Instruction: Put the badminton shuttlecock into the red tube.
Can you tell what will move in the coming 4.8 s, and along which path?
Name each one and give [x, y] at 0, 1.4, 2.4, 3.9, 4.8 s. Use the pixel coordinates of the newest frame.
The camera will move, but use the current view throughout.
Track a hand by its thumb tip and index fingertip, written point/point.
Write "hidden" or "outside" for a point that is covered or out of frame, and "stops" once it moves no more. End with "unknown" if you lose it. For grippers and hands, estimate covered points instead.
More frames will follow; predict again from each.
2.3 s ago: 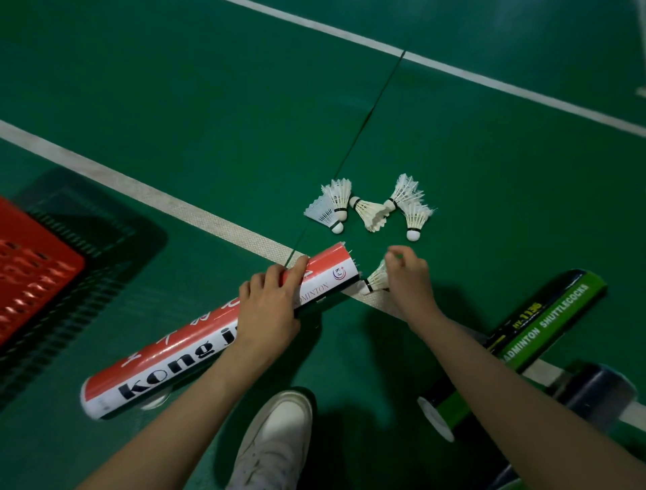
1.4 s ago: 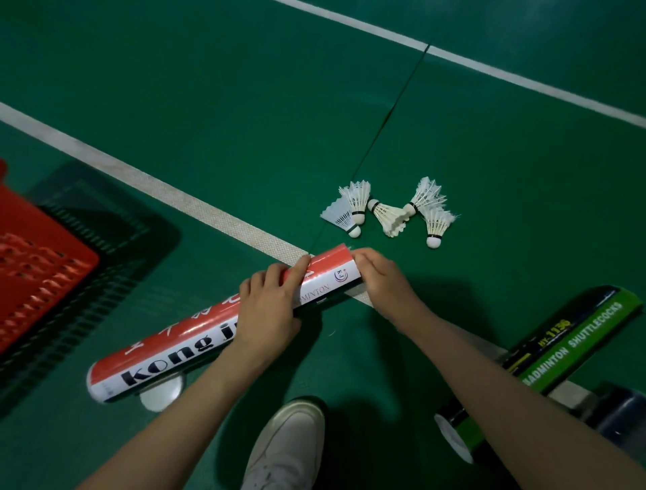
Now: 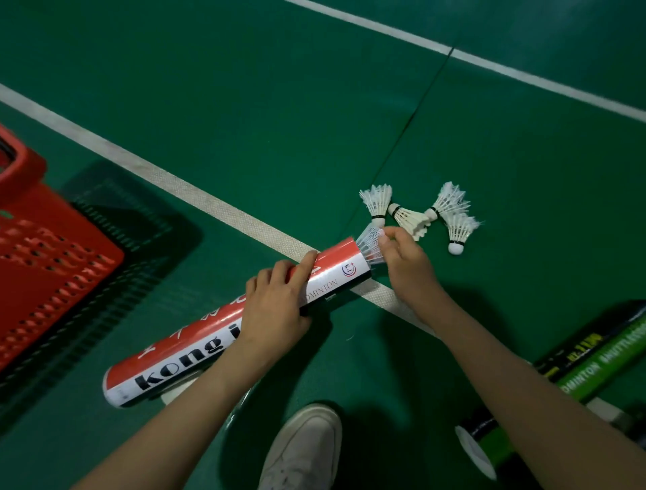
red shuttlecock tube: [237, 322] [261, 309] [294, 286] [286, 287] [283, 305]
white shuttlecock: [410, 220] [415, 237] hidden hidden hidden
white shuttlecock: [446, 202] [446, 202] [446, 202] [446, 196] [409, 223]
white shuttlecock: [459, 232] [459, 232] [455, 220] [399, 214] hidden
left hand: [307, 307]/[308, 244] [328, 301]/[336, 241] [365, 276]/[367, 218] [360, 272]/[355, 214] [353, 290]/[353, 224]
right hand: [380, 234]/[371, 237] [432, 234]/[433, 210] [443, 232]/[464, 201] [426, 208]/[430, 194] [417, 219]/[416, 207]

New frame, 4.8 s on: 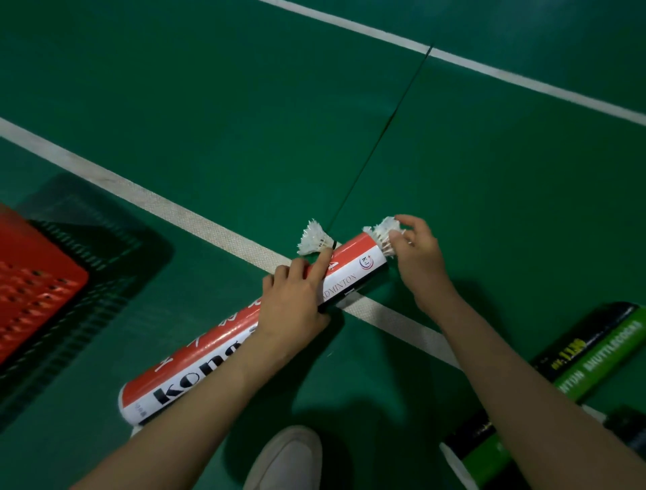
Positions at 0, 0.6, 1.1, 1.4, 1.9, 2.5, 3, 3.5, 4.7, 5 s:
red shuttlecock tube: [252, 327] [183, 366] [159, 370] [162, 370] [161, 379] [80, 444] outside [23, 484] [135, 408] [135, 402]
white shuttlecock: [315, 239] [320, 240] [320, 242] [318, 225] [300, 242] hidden hidden hidden hidden hidden
white round tube cap: [135, 439] [135, 439] [135, 439] [135, 439] [135, 439] [135, 439] [112, 470] [115, 481] hidden hidden
left hand: [328, 307]/[324, 238] [268, 322]/[258, 255] [247, 321]/[234, 255] [249, 322]/[234, 255] [249, 328]/[231, 260] [182, 369]/[160, 305] [98, 439]/[76, 373] [121, 407]/[97, 344] [222, 370]/[202, 291] [229, 365]/[209, 280]
right hand: [392, 231]/[391, 217] [339, 247]/[329, 231] [332, 253]/[325, 242] [315, 219]/[319, 228] [294, 247]/[301, 261] [225, 298]/[230, 291] [168, 452]/[133, 445] [161, 461]/[130, 435] [251, 265]/[239, 264] [251, 248]/[234, 251]

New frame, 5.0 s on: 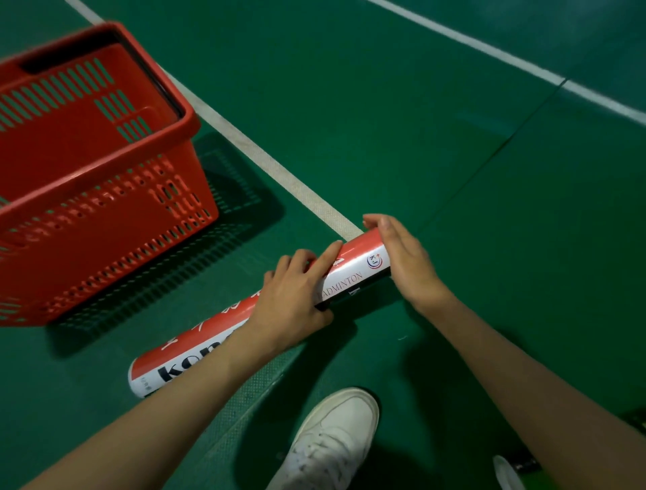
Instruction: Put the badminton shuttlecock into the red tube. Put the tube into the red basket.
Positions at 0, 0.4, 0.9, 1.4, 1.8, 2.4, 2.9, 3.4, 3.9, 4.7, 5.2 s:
red shuttlecock tube: [261, 311] [295, 310] [373, 329] [362, 288] [377, 228] [370, 240] [348, 323] [305, 343] [343, 391] [373, 395] [383, 408]
white round tube cap: hidden hidden [570, 291] [641, 276] [589, 297] [538, 317] [507, 329] hidden hidden hidden hidden
black and green shuttlecock tube: [631, 448] [631, 448] [631, 448] [631, 448] [631, 448] [631, 448] [631, 448] [631, 448] [629, 446] [513, 461] [498, 454]
left hand: [331, 310]/[336, 235] [378, 309]/[403, 233] [438, 340]/[481, 258] [429, 310]/[508, 216] [429, 275]/[489, 188] [409, 282]/[465, 211] [400, 362]/[460, 294] [391, 389]/[461, 324] [367, 422]/[397, 346] [354, 412]/[358, 360] [343, 438]/[348, 380]
right hand: [382, 217]/[361, 217] [426, 229]/[419, 223] [523, 255]/[510, 246] [551, 225]/[540, 222] [554, 195]/[526, 178] [499, 218]/[488, 201] [489, 287]/[471, 282] [492, 333]/[472, 327] [546, 423]/[526, 410] outside/[400, 479] [416, 459]/outside

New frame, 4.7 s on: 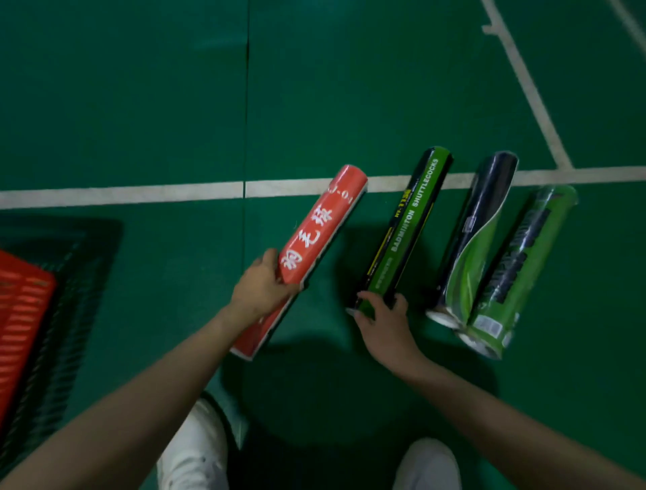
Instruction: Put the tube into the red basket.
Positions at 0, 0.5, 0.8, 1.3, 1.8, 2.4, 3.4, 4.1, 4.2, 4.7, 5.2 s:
red shuttlecock tube: [300, 259] [310, 256] [260, 175] outside outside outside outside outside stops
black and green shuttlecock tube: [403, 230] [396, 236] [358, 138] outside outside outside outside outside stops
light green tube with dark label: [520, 270] [520, 270] [520, 270] [520, 270] [520, 270] [520, 270] [520, 270] [520, 270] [520, 270] [520, 270] [509, 263]
left hand: [303, 285]/[279, 258] [309, 303]/[284, 275] [267, 221]/[237, 196] outside unknown
right hand: [357, 305]/[357, 289] [355, 271]/[404, 263] [317, 175]/[362, 158] outside unknown

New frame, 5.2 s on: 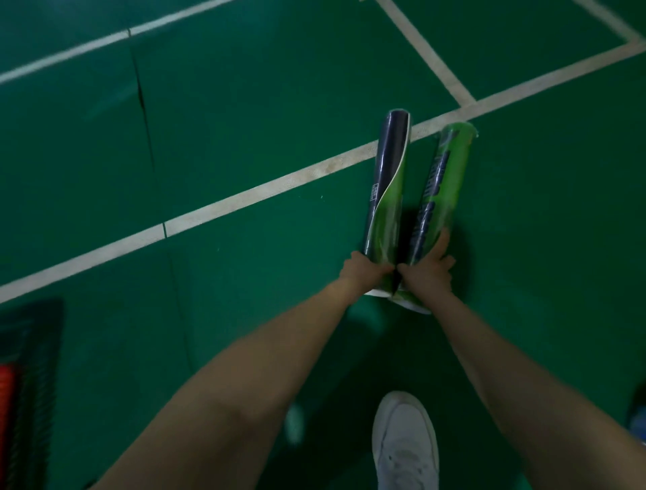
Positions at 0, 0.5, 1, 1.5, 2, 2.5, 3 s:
navy and green swirl tube: [387, 202] [304, 176] outside outside outside outside outside
light green tube with dark label: [436, 215] [358, 181] outside outside outside outside outside
left hand: [404, 268]/[366, 266] [306, 226]/[292, 228] outside outside outside outside outside
right hand: [396, 268]/[444, 230] [326, 216]/[370, 187] outside outside outside outside outside

